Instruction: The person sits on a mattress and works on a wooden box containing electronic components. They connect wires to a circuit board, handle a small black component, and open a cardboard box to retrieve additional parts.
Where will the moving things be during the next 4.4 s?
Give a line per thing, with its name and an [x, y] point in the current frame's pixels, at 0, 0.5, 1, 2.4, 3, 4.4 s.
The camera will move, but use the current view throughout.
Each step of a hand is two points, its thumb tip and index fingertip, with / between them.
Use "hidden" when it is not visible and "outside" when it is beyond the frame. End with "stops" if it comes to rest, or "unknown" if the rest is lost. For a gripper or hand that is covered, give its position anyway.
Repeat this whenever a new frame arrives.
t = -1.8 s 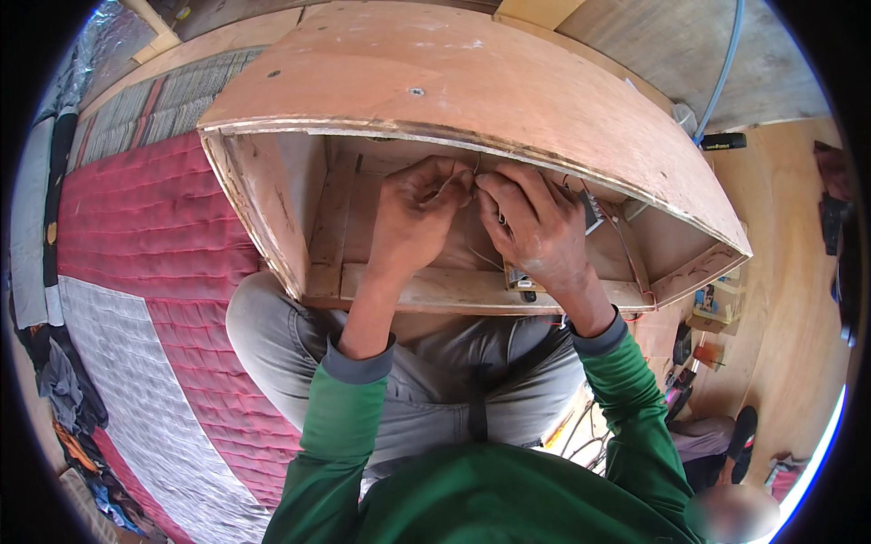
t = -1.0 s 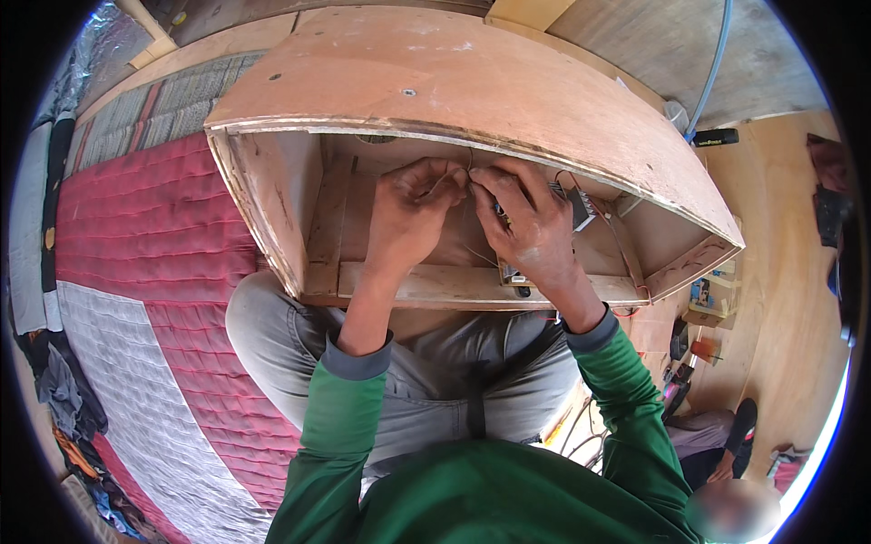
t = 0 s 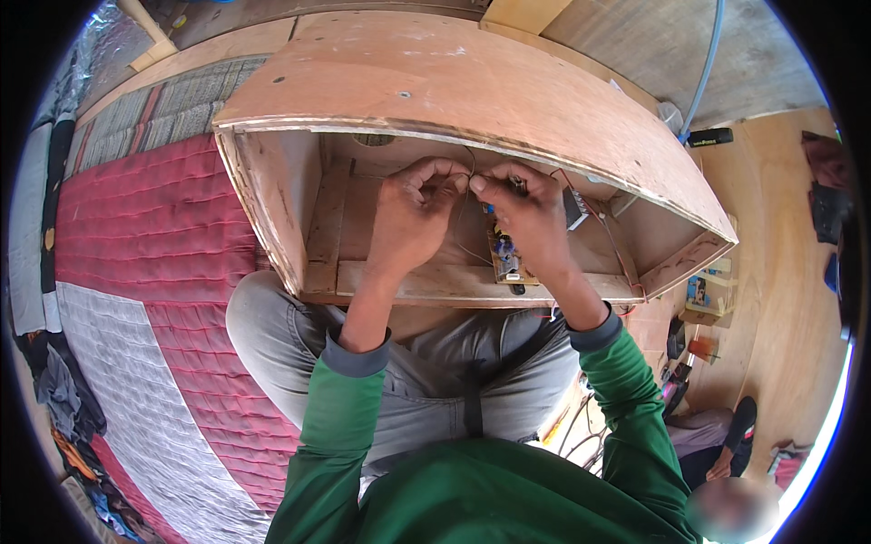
left hand: [457, 182]/[461, 177] [454, 184]/[457, 178] [453, 181]/[461, 178] [439, 181]/[462, 170] [459, 164]/[471, 162] [466, 184]/[467, 177]
right hand: [476, 190]/[480, 190] [500, 166]/[507, 159] [481, 185]/[483, 176] [478, 181]/[485, 170] [472, 182]/[475, 178] [485, 193]/[481, 184]

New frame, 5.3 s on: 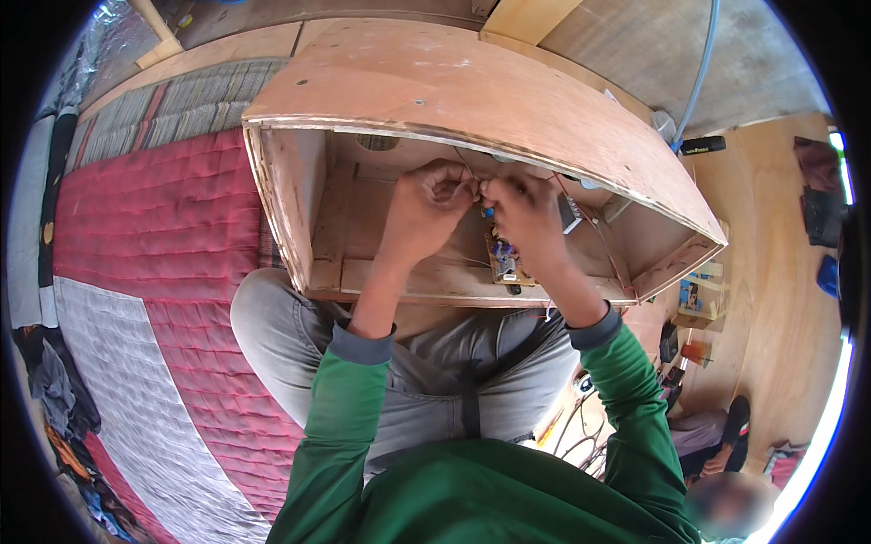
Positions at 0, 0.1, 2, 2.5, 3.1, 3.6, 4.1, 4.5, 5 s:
right hand: [485, 189]/[486, 187] [484, 186]/[481, 186] [503, 192]/[500, 187] [498, 179]/[501, 168] [487, 187]/[484, 182] [497, 178]/[502, 165] [480, 192]/[482, 190] [492, 179]/[496, 175] [488, 188]/[488, 180]

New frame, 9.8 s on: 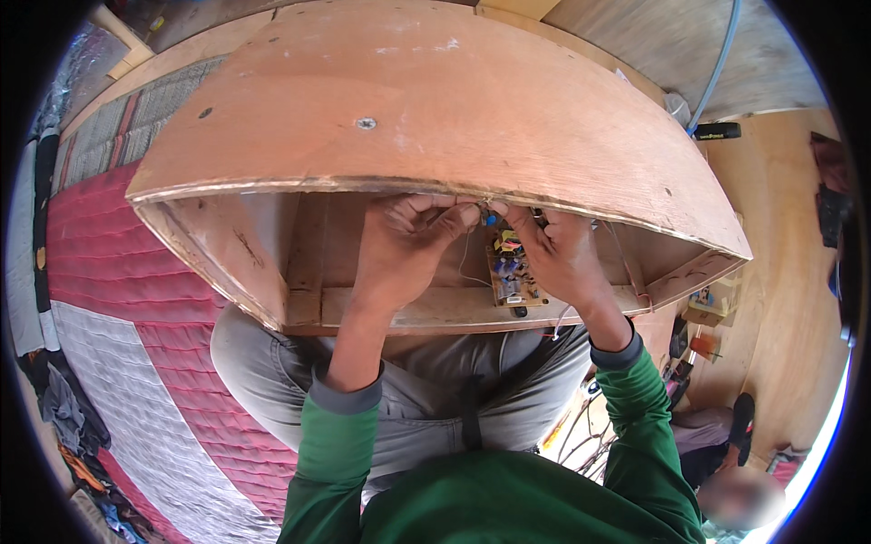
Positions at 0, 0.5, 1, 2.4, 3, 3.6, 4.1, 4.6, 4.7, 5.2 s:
left hand: [469, 211]/[473, 196] [472, 217]/[467, 191] [454, 216]/[450, 205] [601, 484]/[603, 411] [551, 378]/[531, 380] [590, 273]/[627, 234] [502, 166]/[484, 68] [484, 133]/[448, 77] [491, 132]/[459, 73] [461, 113]/[439, 69]
right hand: [499, 208]/[499, 185] [496, 216]/[497, 196] [502, 278]/[514, 256] [527, 409]/[536, 400] [542, 402]/[552, 399] [667, 350]/[668, 353] [703, 314]/[698, 320] [707, 259]/[704, 264] [707, 254]/[704, 259] [697, 279]/[693, 274]

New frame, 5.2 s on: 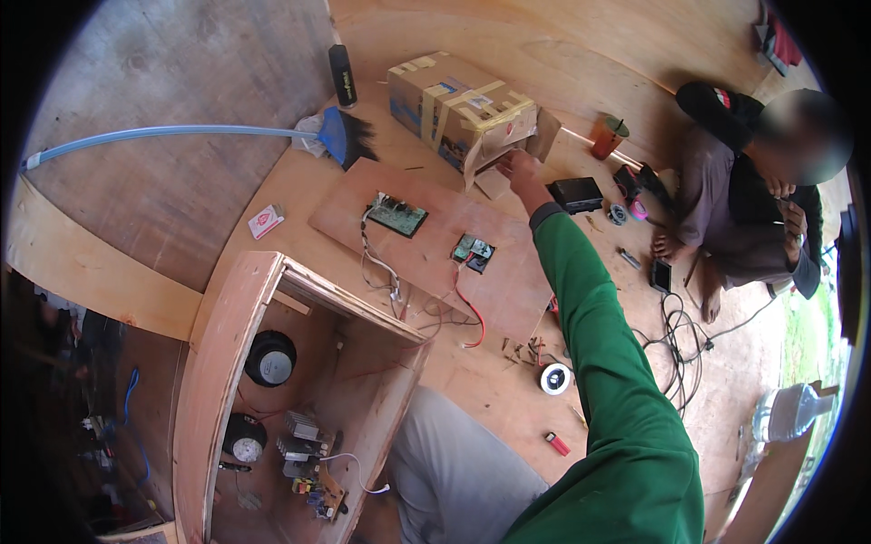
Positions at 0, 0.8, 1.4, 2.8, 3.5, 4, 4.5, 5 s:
taped cardboard box: [460, 112] [546, 61] [705, 427] outside outside stops
left hand: [207, 537]/[194, 537] [214, 538]/[196, 533] [225, 536]/[207, 527] outside outside outside outside outside
right hand: [509, 145]/[502, 148] [530, 20]/[531, 15] [823, 216]/[818, 161] outside outside outside stops

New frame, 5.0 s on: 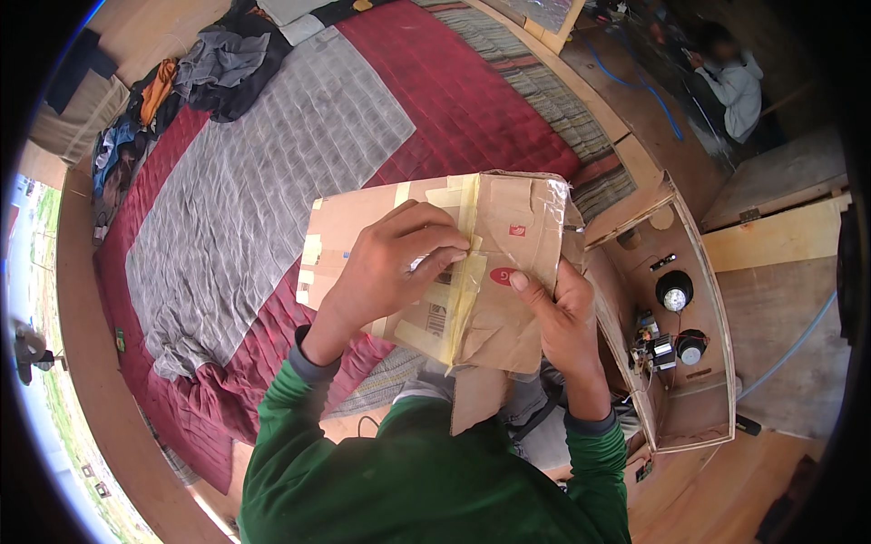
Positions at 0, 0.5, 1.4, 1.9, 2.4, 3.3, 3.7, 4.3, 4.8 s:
taped cardboard box: [435, 265] [425, 271] [432, 270] [437, 265] [423, 258] [412, 240] [407, 214] [434, 204] [473, 199]
left hand: [451, 256]/[460, 241] [467, 259]/[463, 248] [443, 244]/[450, 228] [440, 246]/[438, 249] [450, 233]/[446, 232] [419, 271]/[424, 237] [456, 267]/[454, 239] [481, 238]/[480, 224] [473, 245]/[470, 237]
right hand: [517, 273]/[512, 249] [525, 267]/[523, 246] [520, 270]/[515, 250] [519, 263]/[515, 246] [486, 352]/[458, 338] [467, 275]/[466, 267] [476, 234]/[473, 224] [517, 324]/[534, 245] [551, 234]/[570, 202]

